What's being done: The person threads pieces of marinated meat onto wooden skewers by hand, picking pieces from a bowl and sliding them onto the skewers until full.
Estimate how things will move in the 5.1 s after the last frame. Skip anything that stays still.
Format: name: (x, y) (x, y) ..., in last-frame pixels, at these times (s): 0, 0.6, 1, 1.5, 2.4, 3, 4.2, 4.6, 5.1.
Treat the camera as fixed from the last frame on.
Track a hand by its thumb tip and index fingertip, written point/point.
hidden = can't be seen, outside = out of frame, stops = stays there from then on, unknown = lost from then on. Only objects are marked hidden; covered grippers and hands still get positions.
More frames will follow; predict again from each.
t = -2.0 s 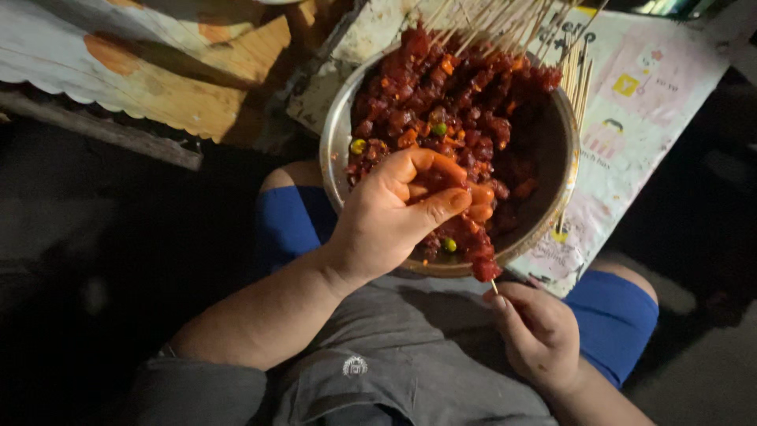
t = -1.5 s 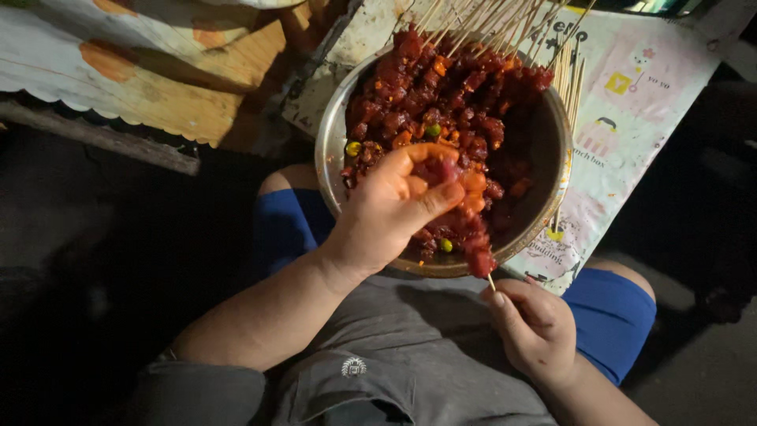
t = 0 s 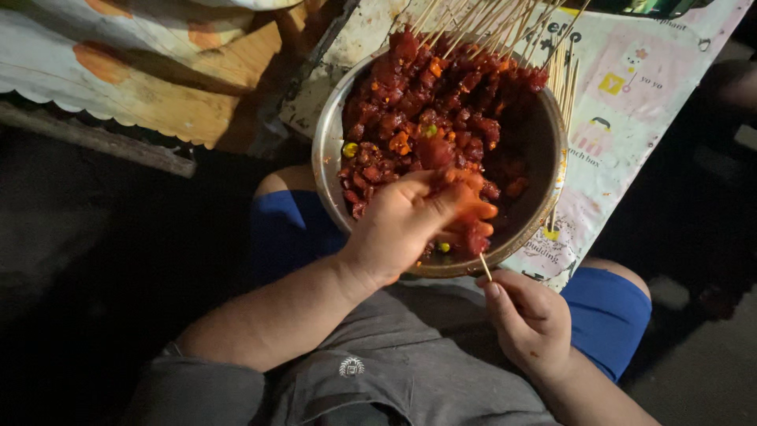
wooden skewer with meat: (465, 219) (471, 216) (468, 212) (465, 215) (461, 218) (469, 213) (377, 65) stops
left hand: (454, 192)/(477, 191) (492, 252)/(501, 243) (478, 232)/(491, 228) (479, 233)/(492, 241) (470, 222)/(480, 208) (482, 260)/(481, 182) (359, 84)/(362, 64) (353, 97)/(349, 74) (363, 100)/(369, 89)
right hand: (491, 290)/(483, 284) (496, 295)/(488, 289) (494, 295)/(487, 291) (493, 296)/(487, 291) (493, 294)/(489, 289) (499, 292)/(490, 288) (574, 274)/(549, 262) (579, 160)/(591, 167) (558, 165)/(564, 169)

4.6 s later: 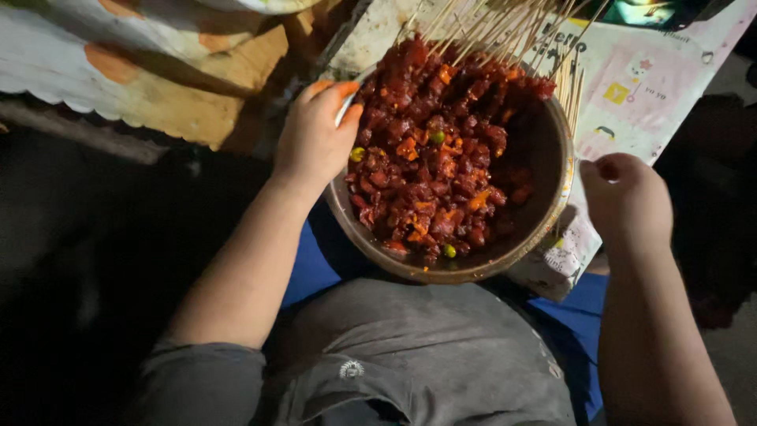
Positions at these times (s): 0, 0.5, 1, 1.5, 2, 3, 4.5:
wooden skewer: hidden hidden hidden (631, 111) (460, 212) (502, 213) (457, 224)
red marinated meat piece: hidden hidden hidden hidden hidden (398, 158) (427, 163)
left hand: (360, 101)/(356, 78) (368, 103)/(375, 93) (373, 108)/(374, 88) (367, 149)/(363, 130) (475, 218)/(481, 192) (397, 167)/(401, 160) (411, 149)/(436, 143)
right hand: (582, 164)/(593, 172) (560, 169)/(566, 173) (572, 157)/(574, 166) (624, 215)/(617, 200) (508, 320)/(482, 309) (515, 289)/(503, 281) (491, 295)/(485, 286)

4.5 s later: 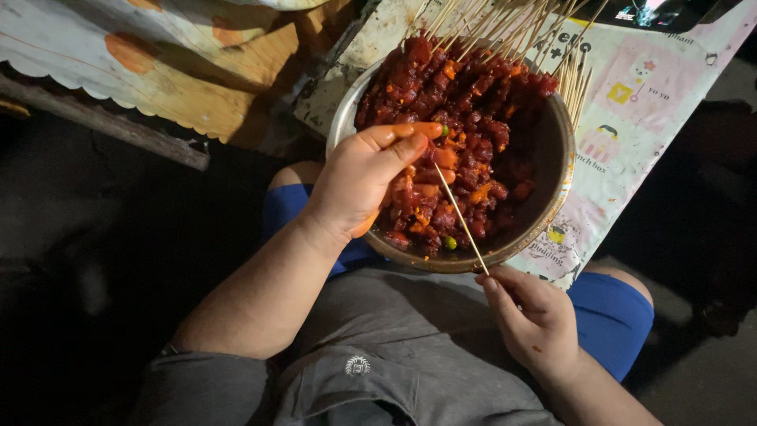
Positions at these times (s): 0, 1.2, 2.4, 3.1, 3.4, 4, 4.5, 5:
wooden skewer: (459, 215) (455, 212) (486, 227) (485, 221) (474, 226) (470, 223) (478, 226) (476, 225)
red marinated meat piece: (431, 150) (442, 166) (479, 198) (480, 193) (467, 203) (464, 210) (473, 211) (472, 212)
red marinated meat piece: hidden hidden hidden (424, 160) (437, 138) (446, 152) (463, 167) (463, 176)
left hand: (416, 136)/(440, 132) (435, 155)/(438, 151) (467, 229)/(480, 193) (427, 152)/(439, 135) (428, 130)/(446, 122) (451, 158)/(464, 148) (466, 172)/(479, 171) (455, 156)/(464, 153)

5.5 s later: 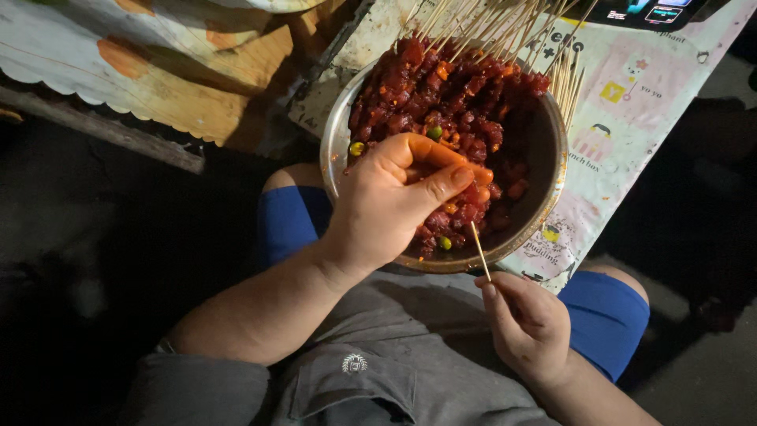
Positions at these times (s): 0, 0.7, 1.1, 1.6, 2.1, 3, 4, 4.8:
wooden skewer: (473, 225) (473, 223) (476, 221) (470, 224) (479, 224) (496, 198) (494, 201) (482, 209)
red marinated meat piece: (470, 212) (469, 203) (471, 198) (472, 225) (481, 227) (497, 202) (496, 206) (483, 210)
red marinated meat piece: (460, 187) (459, 175) (459, 163) (451, 164) (476, 199) (492, 179) (491, 182) (476, 188)
red marinated meat piece: hidden hidden hidden hidden hidden hidden (425, 182) (423, 160)
left hand: (460, 171)/(464, 169) (470, 193)/(486, 176) (471, 186)/(493, 197) (432, 141)/(470, 147) (480, 186)/(501, 190) (415, 182)/(417, 170) (430, 193)/(443, 180) (429, 165)/(441, 150)
right hand: (488, 286)/(487, 280) (489, 286)/(483, 280) (490, 288)/(487, 283) (489, 288)/(485, 282) (490, 292)/(486, 286) (508, 273)/(499, 267) (507, 277)/(497, 272) (499, 280)/(490, 273)

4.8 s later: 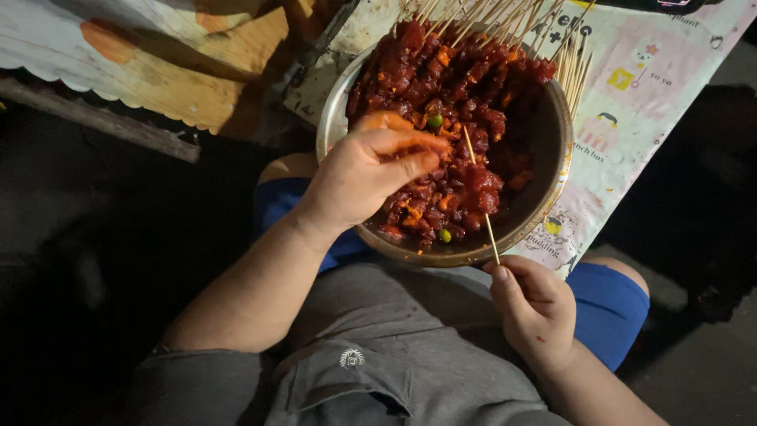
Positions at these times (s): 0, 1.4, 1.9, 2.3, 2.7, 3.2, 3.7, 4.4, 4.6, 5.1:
wooden skewer: (484, 201) (460, 211) (453, 214) (457, 212) (460, 217) (476, 204) (480, 202) (470, 210) (473, 202) (475, 201)
red marinated meat piece: (485, 202) (465, 218) (459, 222) (463, 221) (466, 226) (475, 195) (473, 178) (475, 232) (478, 223) (480, 218)
red marinated meat piece: (478, 180) (454, 198) (447, 204) (450, 200) (456, 209) (469, 173) (469, 158) (471, 209) (474, 203) (476, 199)
red marinated meat piece: (423, 151) (435, 151) (433, 163) (434, 155) (449, 184) (463, 152) (467, 134) (461, 184) (467, 179) (468, 174)
left hand: (429, 157)/(442, 141) (431, 140)/(437, 130) (426, 143)/(435, 143) (425, 143)/(437, 141) (445, 172)/(452, 167) (482, 204)/(499, 199) (492, 208)/(509, 222) (461, 171)/(484, 179) (472, 182)/(490, 172) (471, 187)/(479, 158)
right hand: (500, 274)/(491, 267) (487, 276)/(483, 270) (483, 278)/(482, 274) (487, 279)/(485, 273) (486, 282)/(483, 277) (491, 277)/(483, 272) (491, 276)/(490, 270) (485, 281)/(482, 278) (490, 278)/(487, 274) (498, 274)/(490, 269)

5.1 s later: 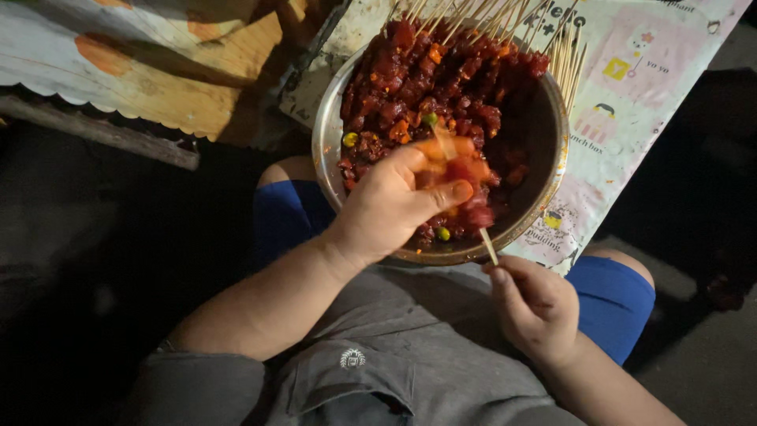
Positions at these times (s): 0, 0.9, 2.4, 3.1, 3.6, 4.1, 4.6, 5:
wooden skewer: (471, 200) (501, 185) (449, 204) (454, 204) (458, 207) (459, 212) (455, 213) (461, 205)
red marinated meat piece: (478, 217) (505, 206) (458, 223) (464, 221) (467, 223) (468, 230) (464, 231) (469, 220)
red marinated meat piece: (471, 198) (499, 182) (447, 204) (453, 202) (457, 205) (459, 212) (455, 212) (460, 199)
red marinated meat piece: (462, 173) (497, 156) (437, 184) (443, 182) (447, 187) (450, 196) (447, 193) (451, 176)
red marinated meat piece: hidden hidden (404, 130) (413, 140) (422, 149) (426, 159) (429, 165) (437, 147)
left hand: (464, 186)/(471, 157) (466, 210)/(467, 201) (402, 118)/(420, 114) (402, 121)/(413, 116) (410, 135)/(419, 133) (430, 157)/(435, 150) (428, 161)/(435, 153) (466, 193)/(477, 185)
right hand: (498, 272)/(489, 267) (514, 270)/(506, 266) (483, 275)/(478, 272) (489, 274)/(482, 271) (489, 273)/(483, 267) (488, 278)/(485, 274) (485, 279)/(480, 278) (491, 276)/(480, 275)

